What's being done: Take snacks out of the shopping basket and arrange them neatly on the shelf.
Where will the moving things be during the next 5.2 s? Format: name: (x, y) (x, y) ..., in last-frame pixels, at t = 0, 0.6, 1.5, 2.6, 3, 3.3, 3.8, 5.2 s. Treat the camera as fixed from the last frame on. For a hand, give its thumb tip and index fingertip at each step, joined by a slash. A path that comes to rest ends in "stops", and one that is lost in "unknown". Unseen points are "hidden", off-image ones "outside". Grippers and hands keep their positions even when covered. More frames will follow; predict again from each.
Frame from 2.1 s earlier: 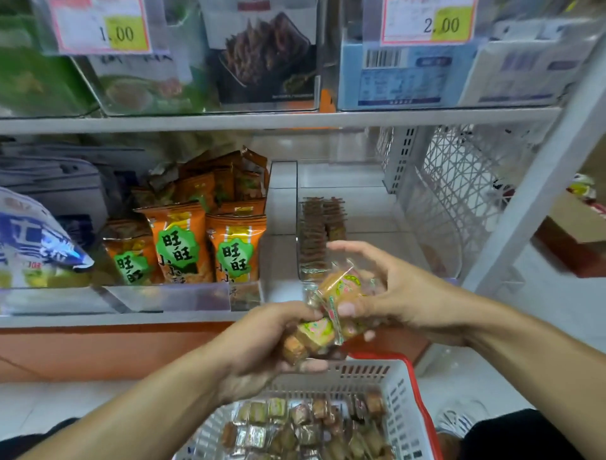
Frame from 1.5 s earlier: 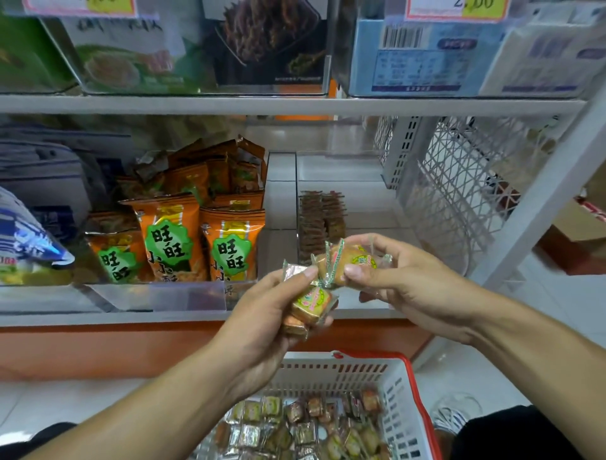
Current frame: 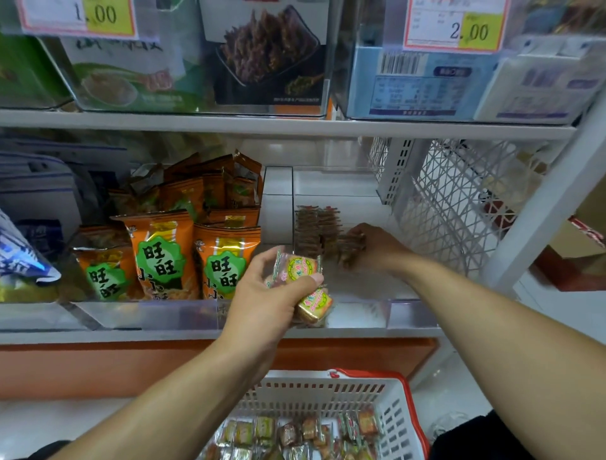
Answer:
small stack of wrapped snack cakes: (348, 247) (334, 248) hidden hidden hidden hidden hidden hidden
bunch of yellow-label wrapped snacks: (304, 286) (303, 287) (305, 301) (338, 266) (333, 264) (331, 272) (310, 260) (337, 269)
left hand: (320, 275)/(292, 242) (319, 277)/(302, 256) (285, 253)/(304, 281) (318, 330)/(330, 290) (317, 282)/(326, 295) (309, 267)/(329, 288) (286, 253)/(297, 254) unknown
right hand: (341, 270)/(344, 247) (328, 262)/(344, 222) (321, 315)/(316, 263) (346, 282)/(335, 257) (350, 275)/(335, 251) (342, 285)/(331, 264) (329, 270)/(312, 261) (343, 282)/(357, 238)

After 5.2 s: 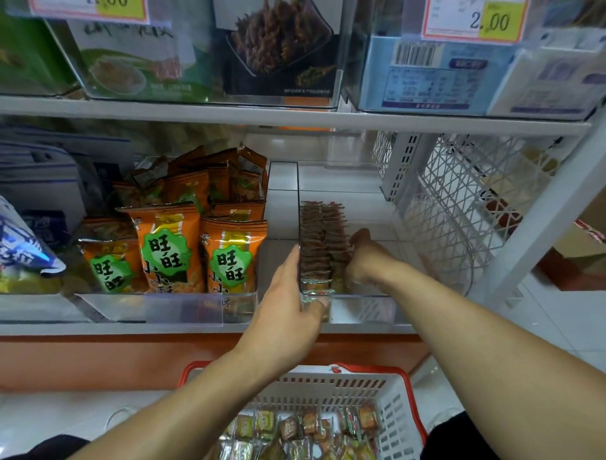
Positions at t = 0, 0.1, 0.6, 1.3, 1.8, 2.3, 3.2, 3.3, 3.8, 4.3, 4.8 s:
small handful of wrapped snack cakes: hidden hidden hidden hidden hidden hidden outside outside (331, 398) (321, 383) (332, 292)
stack of yellow-label wrapped snacks: hidden hidden hidden hidden hidden hidden outside outside (276, 383) (281, 390) (278, 356)
right hand: (347, 278)/(362, 234) (347, 275)/(353, 238) (343, 244)/(334, 229) outside outside outside outside outside (330, 417)/(321, 400) (314, 388)/(304, 378) (329, 306)/(315, 298)

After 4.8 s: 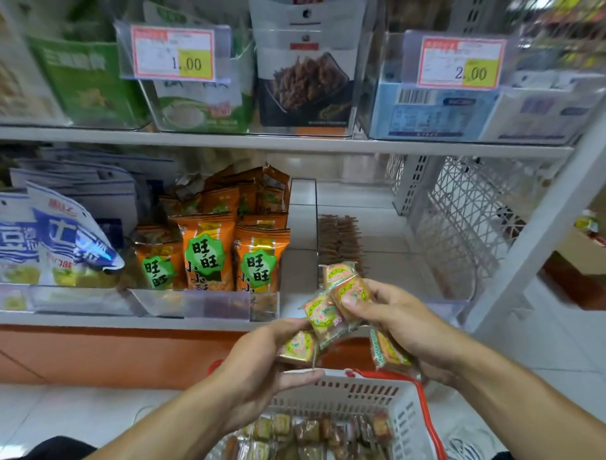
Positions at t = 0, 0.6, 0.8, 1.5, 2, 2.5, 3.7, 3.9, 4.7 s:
small handful of wrapped snack cakes: (347, 290) (352, 281) (354, 284) (380, 272) (363, 281) hidden hidden hidden hidden
stack of yellow-label wrapped snacks: (298, 347) (313, 322) (315, 325) (328, 315) (326, 317) (337, 332) (341, 338) (334, 335) (364, 358)
left hand: (301, 325)/(318, 329) (331, 319)/(324, 313) (332, 319)/(328, 310) (337, 302)/(338, 296) (339, 307)/(330, 293) (361, 322)/(345, 313) (350, 344)/(345, 319) (363, 337)/(345, 317) (388, 373)/(377, 351)
right hand: (344, 301)/(332, 296) (354, 281)/(333, 281) (349, 286)/(335, 284) (384, 286)/(376, 265) (367, 299)/(367, 286) (357, 228)/(361, 250) (349, 311)/(350, 297) (345, 315)/(339, 316) (383, 335)/(352, 309)

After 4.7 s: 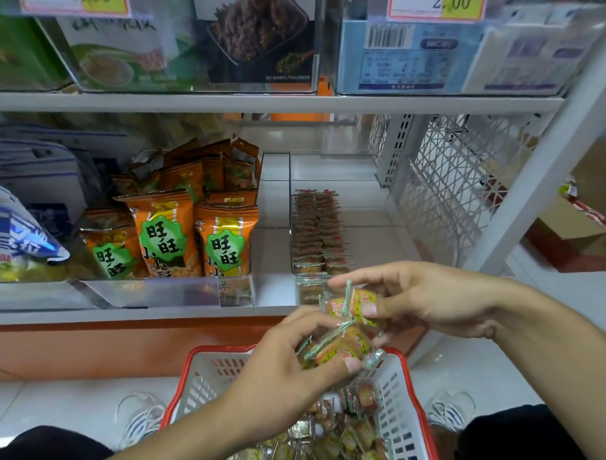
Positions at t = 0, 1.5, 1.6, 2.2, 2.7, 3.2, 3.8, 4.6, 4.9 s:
stack of yellow-label wrapped snacks: (339, 341) (288, 286) (289, 287) (287, 288) (282, 287) (298, 274) (304, 285) (318, 263) (320, 275)
left hand: (363, 357)/(353, 333) (292, 260)/(298, 266) (292, 260)/(297, 266) (291, 267)/(300, 272) (290, 269)/(297, 264) (280, 268)/(289, 258) (298, 280)/(298, 260) (283, 269)/(275, 255) (280, 291)/(273, 255)
right hand: (360, 316)/(327, 290) (331, 276)/(352, 270) (332, 286)/(355, 276) (349, 269)/(350, 278) (300, 252)/(309, 241) (322, 261)/(315, 233) (305, 285)/(298, 259) (331, 260)/(305, 243) (334, 284)/(307, 258)

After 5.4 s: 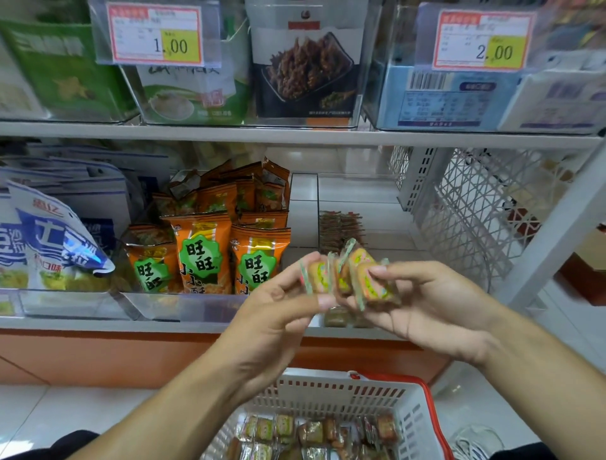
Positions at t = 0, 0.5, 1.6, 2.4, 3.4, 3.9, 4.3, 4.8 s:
stack of yellow-label wrapped snacks: (347, 278) (349, 309) (347, 365) (353, 308) (377, 230) (372, 229) stops
left hand: (338, 309)/(331, 260) (323, 283)/(361, 307) (359, 314)/(387, 356) (323, 257)/(382, 289) (380, 306)/(364, 249) (375, 313)/(366, 265) (364, 334)/(361, 274) outside/(312, 445)
right hand: (369, 279)/(336, 275) (367, 326)/(344, 277) (339, 373)/(306, 338) (346, 342)/(335, 274) (370, 233)/(383, 211) (365, 235)/(385, 219) (397, 235)/(395, 209) (347, 429)/(332, 416)

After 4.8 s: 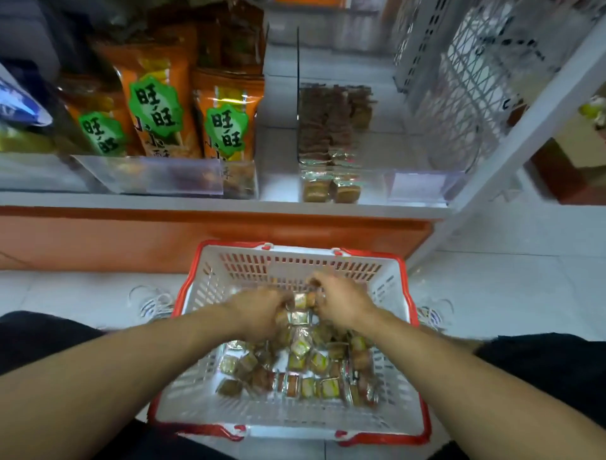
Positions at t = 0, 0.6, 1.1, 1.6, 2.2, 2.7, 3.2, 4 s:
handful of clear-wrapped snack cakes: hidden hidden hidden (294, 374) (301, 357) (314, 227) (328, 188) (337, 171)
left hand: (282, 330)/(290, 305) (299, 391)/(277, 369) (299, 380)/(279, 369) (288, 382)/(285, 381) (291, 362)/(294, 366) (306, 211)/(327, 230) (324, 182)/(332, 186) (344, 167)/(346, 171)
right hand: (321, 293)/(308, 285) (324, 384)/(298, 358) (309, 373)/(287, 346) (311, 370)/(299, 365) (309, 354)/(300, 337) (317, 195)/(309, 187) (338, 134)/(332, 142) (361, 121)/(346, 103)

